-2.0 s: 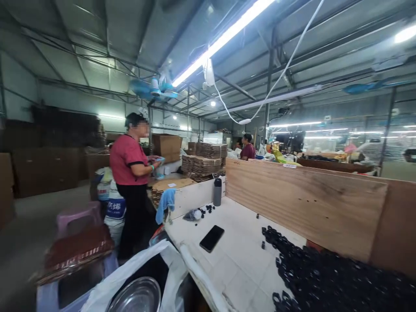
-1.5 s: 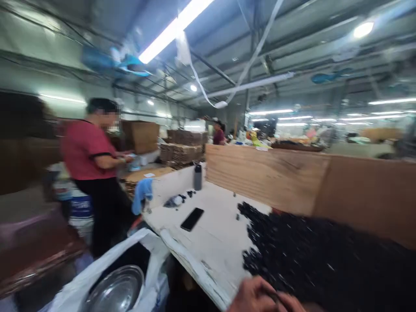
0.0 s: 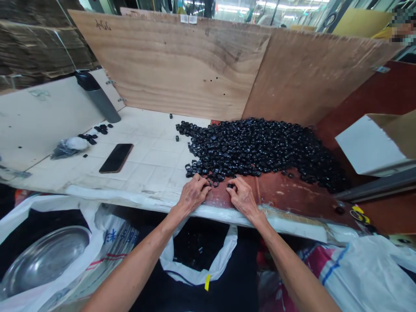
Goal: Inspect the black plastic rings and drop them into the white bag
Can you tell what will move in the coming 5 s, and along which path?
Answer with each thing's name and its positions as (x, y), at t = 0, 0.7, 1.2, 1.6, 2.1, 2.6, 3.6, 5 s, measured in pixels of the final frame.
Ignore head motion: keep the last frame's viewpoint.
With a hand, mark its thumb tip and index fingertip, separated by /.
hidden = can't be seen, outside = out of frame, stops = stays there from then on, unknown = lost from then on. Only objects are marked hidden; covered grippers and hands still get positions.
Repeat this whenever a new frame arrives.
black plastic ring: (212, 183) (215, 186) (213, 188) (216, 190) (212, 190) (212, 190) (212, 192) (211, 200)
black plastic ring: (231, 185) (249, 206) stops
left hand: (208, 187)/(209, 186) (210, 192)/(211, 185) (211, 193)/(211, 186) (210, 193)/(211, 186) (212, 195)/(209, 184) (211, 195)/(212, 189) (211, 194)/(213, 189) (211, 205)/(213, 199)
right hand: (231, 188)/(228, 185) (218, 189)/(217, 184) (217, 192)/(217, 186) (218, 194)/(218, 188) (217, 193)/(215, 189) (216, 194)/(214, 191) (216, 194)/(214, 191) (214, 201)/(214, 201)

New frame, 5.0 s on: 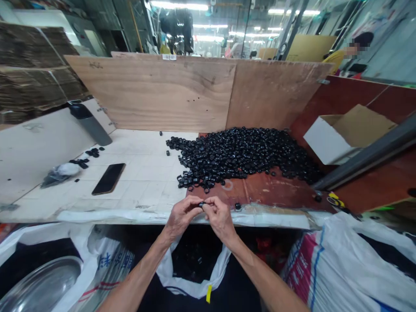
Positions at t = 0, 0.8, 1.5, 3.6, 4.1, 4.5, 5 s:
black plastic ring: (238, 206) (224, 202) (208, 196) hidden (209, 198) stops
left hand: (202, 209)/(204, 204) (205, 196)/(207, 196) (208, 200)/(210, 193) unknown
right hand: (205, 205)/(205, 205) (224, 203)/(221, 202) (213, 198)/(211, 194) (220, 176)/(219, 172) (216, 197)/(214, 206) (214, 198)/(213, 204) (213, 199)/(211, 200)

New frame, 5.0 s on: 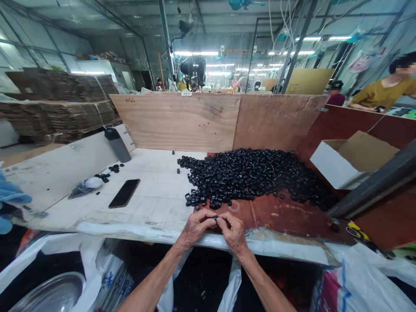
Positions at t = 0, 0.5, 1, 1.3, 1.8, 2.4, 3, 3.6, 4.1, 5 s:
black plastic ring: (216, 218) (215, 218) (215, 218) (212, 241) hidden hidden hidden hidden hidden hidden
black plastic ring: hidden hidden hidden hidden (225, 207) (215, 212) (209, 214) (210, 215) (210, 215) (210, 221)
left hand: (215, 221)/(217, 218) (214, 220)/(217, 217) (215, 221)/(217, 218) (213, 230)/(213, 231) (210, 207)/(212, 210) (208, 217)/(209, 210) (210, 220)/(209, 212) (209, 220)/(210, 214) (209, 218)/(209, 214) (209, 224)/(211, 220)
right hand: (220, 219)/(217, 221) (219, 219)/(216, 218) (218, 221)/(215, 220) (225, 215)/(226, 220) (227, 208)/(223, 206) (221, 213)/(216, 208) (214, 216)/(211, 213) (213, 217)/(210, 216) (214, 216)/(214, 223) (214, 224)/(212, 223)

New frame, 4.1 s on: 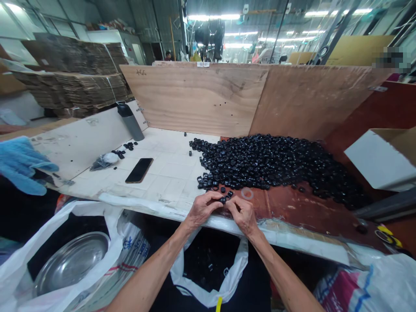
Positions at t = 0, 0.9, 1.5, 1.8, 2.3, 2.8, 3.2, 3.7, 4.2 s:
black plastic ring: (224, 200) (224, 206) (224, 219) (220, 213) (219, 216) hidden hidden hidden hidden
left hand: (222, 204)/(223, 199) (223, 209)/(225, 205) (218, 222)/(224, 219) (218, 219)/(220, 215) (217, 220)/(217, 216) (223, 211)/(222, 209) (224, 199)/(225, 193) stops
right hand: (228, 202)/(228, 208) (228, 210)/(225, 208) (225, 213)/(225, 223) (225, 215)/(222, 217) (222, 219)/(221, 220) (234, 204)/(228, 197) (234, 195)/(230, 192) (230, 197)/(227, 195) (231, 198)/(227, 197)

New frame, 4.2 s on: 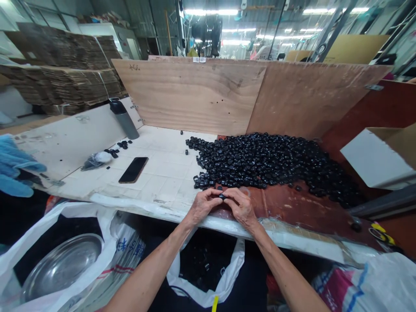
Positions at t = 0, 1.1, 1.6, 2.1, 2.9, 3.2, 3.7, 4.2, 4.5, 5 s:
black plastic ring: hidden hidden hidden hidden hidden hidden hidden (220, 189) (220, 192) (210, 194)

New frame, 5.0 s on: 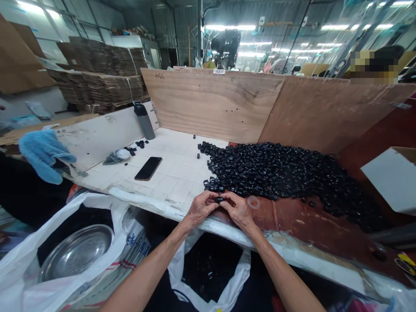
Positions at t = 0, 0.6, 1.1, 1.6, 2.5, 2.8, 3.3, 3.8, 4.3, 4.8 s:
right hand: (223, 202)/(220, 198) (223, 201)/(219, 200) (222, 202)/(220, 200) (222, 203)/(220, 202) (222, 199)/(221, 196) (222, 202)/(221, 204) (222, 201)/(220, 202) (223, 202)/(220, 201) (223, 199)/(224, 209) (222, 202)/(219, 200)

